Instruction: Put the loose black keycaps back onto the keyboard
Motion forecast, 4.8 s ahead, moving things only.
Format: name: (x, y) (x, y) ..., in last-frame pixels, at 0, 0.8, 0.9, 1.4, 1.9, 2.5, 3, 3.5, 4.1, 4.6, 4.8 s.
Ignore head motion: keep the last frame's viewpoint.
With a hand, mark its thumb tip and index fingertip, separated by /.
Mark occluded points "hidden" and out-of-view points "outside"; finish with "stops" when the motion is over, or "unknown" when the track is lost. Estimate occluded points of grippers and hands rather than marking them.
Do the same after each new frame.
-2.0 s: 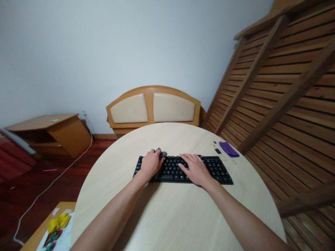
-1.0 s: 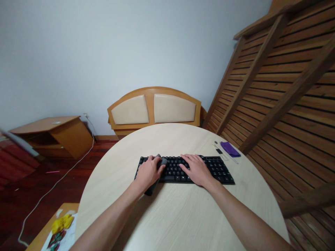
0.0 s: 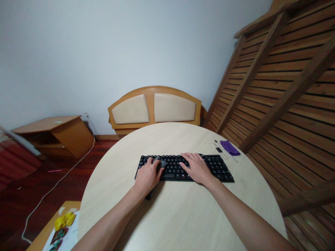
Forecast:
grey cleaning cloth with black loop: (158, 167) (134, 166) (134, 163) (148, 169) (133, 161) (154, 158) (141, 160) (129, 165) (155, 155) (143, 157) (140, 157)
left hand: (161, 167)/(159, 164) (138, 167)/(135, 165) (138, 165)/(136, 163) (151, 172)/(149, 170) (138, 163)/(135, 162) (158, 160)/(156, 157) (145, 161)/(142, 159) (133, 164)/(130, 164) (158, 156)/(156, 155) (146, 158)/(144, 157) (144, 158)/(142, 157)

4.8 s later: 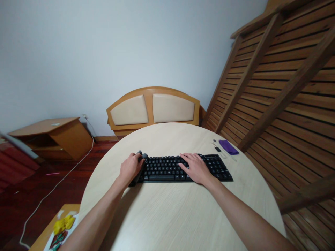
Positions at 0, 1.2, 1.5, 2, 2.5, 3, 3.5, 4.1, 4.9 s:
grey cleaning cloth with black loop: (140, 158) (155, 156) (153, 161) (153, 161) (159, 164) (161, 175) (164, 172) (139, 172) (165, 166)
left hand: (143, 159)/(141, 158) (159, 157)/(157, 157) (156, 164)/(156, 162) (155, 162)/(156, 161) (162, 166)/(162, 165) (164, 179)/(165, 177) (167, 177)/(169, 169) (141, 175)/(143, 168) (169, 168)/(169, 161)

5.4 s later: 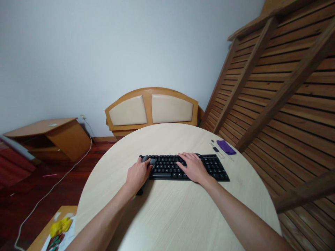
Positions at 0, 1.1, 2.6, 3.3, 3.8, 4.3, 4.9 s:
grey cleaning cloth with black loop: (147, 164) (165, 155) (138, 156) (138, 152) (166, 161) (148, 160) (134, 162)
left hand: (151, 165)/(150, 160) (170, 154)/(167, 149) (143, 157)/(143, 155) (143, 152)/(142, 150) (170, 162)/(170, 158) (151, 161)/(151, 159) (138, 161)/(138, 161)

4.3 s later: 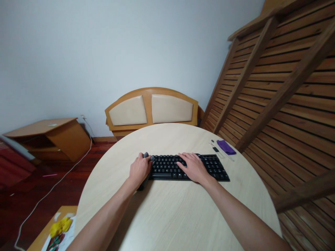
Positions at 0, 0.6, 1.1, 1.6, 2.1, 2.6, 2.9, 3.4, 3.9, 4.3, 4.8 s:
grey cleaning cloth with black loop: (148, 160) (134, 162) (138, 155) (131, 168) (145, 152) (145, 157) (142, 166) (148, 156) (148, 159) (144, 166) (155, 154)
left hand: (151, 161)/(151, 159) (138, 161)/(138, 160) (142, 154)/(142, 155) (135, 168)/(135, 168) (150, 153)/(149, 153) (149, 157)/(148, 158) (147, 167)/(146, 166) (152, 155)/(151, 155) (154, 159)/(153, 159) (148, 167)/(148, 168) (159, 153)/(157, 155)

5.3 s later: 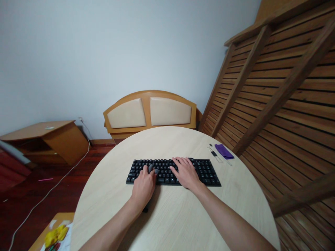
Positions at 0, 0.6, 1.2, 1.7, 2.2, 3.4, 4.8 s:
grey cleaning cloth with black loop: (151, 172) (163, 158) (161, 172) (161, 172) (167, 161) (169, 160) (165, 178)
left hand: (155, 174)/(154, 173) (167, 157)/(165, 159) (163, 174)/(164, 172) (165, 174)/(165, 172) (173, 162)/(170, 156) (176, 159)/(175, 156) (170, 181)/(176, 174)
right hand: (171, 166)/(172, 158) (175, 165)/(172, 158) (174, 164)/(173, 159) (190, 184)/(187, 159) (183, 182)/(182, 158) stops

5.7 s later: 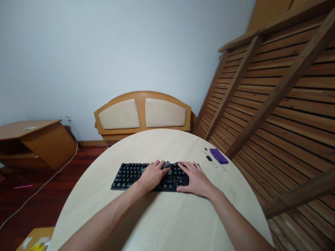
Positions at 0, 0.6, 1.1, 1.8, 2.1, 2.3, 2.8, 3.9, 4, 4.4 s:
grey cleaning cloth with black loop: (160, 169) (158, 164) (159, 171) (144, 180) (166, 162) (180, 158) (177, 164) (189, 171) (185, 167) (182, 171)
left hand: (166, 172)/(171, 168) (162, 166)/(166, 162) (165, 175)/(168, 169) (133, 170)/(141, 167) (142, 172)/(143, 166) (151, 180)/(151, 167) (156, 187)/(156, 170) stops
right hand: (178, 190)/(177, 163) (178, 190)/(180, 161) (178, 190)/(179, 162) (147, 188)/(141, 176) (169, 167)/(167, 162) (180, 163)/(179, 156) (178, 169)/(173, 162) (186, 175)/(185, 171) (183, 170)/(181, 165) (181, 177)/(175, 171)

